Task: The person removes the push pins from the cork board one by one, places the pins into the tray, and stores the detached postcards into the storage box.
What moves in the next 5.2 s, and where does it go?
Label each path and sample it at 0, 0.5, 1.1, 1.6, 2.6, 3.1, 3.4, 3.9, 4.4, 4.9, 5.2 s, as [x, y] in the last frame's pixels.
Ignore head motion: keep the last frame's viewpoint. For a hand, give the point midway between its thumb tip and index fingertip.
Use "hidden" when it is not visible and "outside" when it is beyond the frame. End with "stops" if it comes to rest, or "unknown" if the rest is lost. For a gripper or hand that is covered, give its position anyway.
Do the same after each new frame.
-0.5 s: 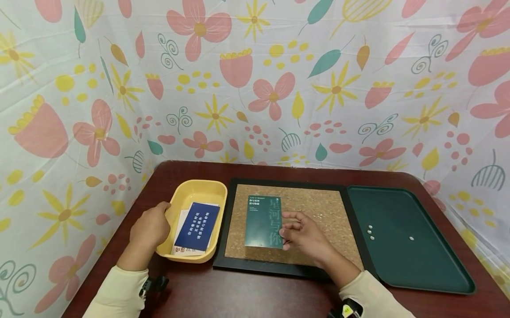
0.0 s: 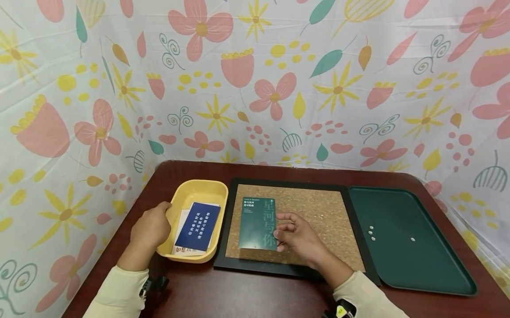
dark green postcard: [258, 223] [251, 224] [242, 223] [239, 223] [227, 225] [223, 227] [225, 228] [225, 228] [226, 227] [224, 226] [215, 229]
right hand: [283, 224] [277, 224] [267, 224] [264, 224] [251, 225] [249, 226] [248, 226] [247, 232] [230, 242] [228, 242] [225, 243]

